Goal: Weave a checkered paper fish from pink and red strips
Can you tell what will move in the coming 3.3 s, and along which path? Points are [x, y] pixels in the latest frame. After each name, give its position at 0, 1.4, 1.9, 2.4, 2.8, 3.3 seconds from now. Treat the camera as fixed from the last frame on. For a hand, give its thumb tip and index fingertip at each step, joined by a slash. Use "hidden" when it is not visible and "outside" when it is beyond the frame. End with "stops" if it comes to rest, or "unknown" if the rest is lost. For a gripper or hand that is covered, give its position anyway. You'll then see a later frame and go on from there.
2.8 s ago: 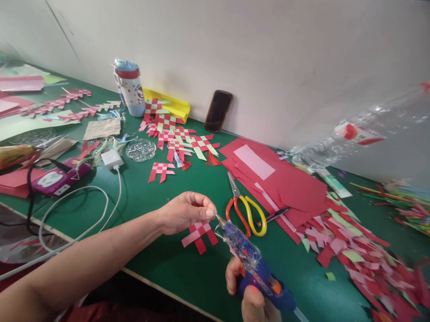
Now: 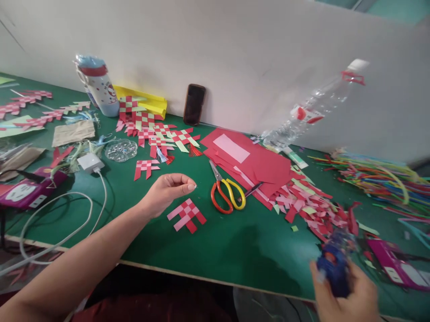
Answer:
blue hot glue gun: [335, 261] [296, 264] [299, 257] [296, 255] [292, 252] [292, 252]
tiny plastic craft eye: [196, 186] [171, 214] [175, 214] hidden hidden hidden
left hand: [196, 185]/[194, 187] [172, 215]/[168, 211] [174, 213]/[173, 217] [185, 195]/[186, 200] [189, 194]/[188, 201] [189, 195]/[191, 200]
right hand: [309, 265]/[328, 261] [313, 297]/[314, 284] [333, 317]/[307, 292] unknown

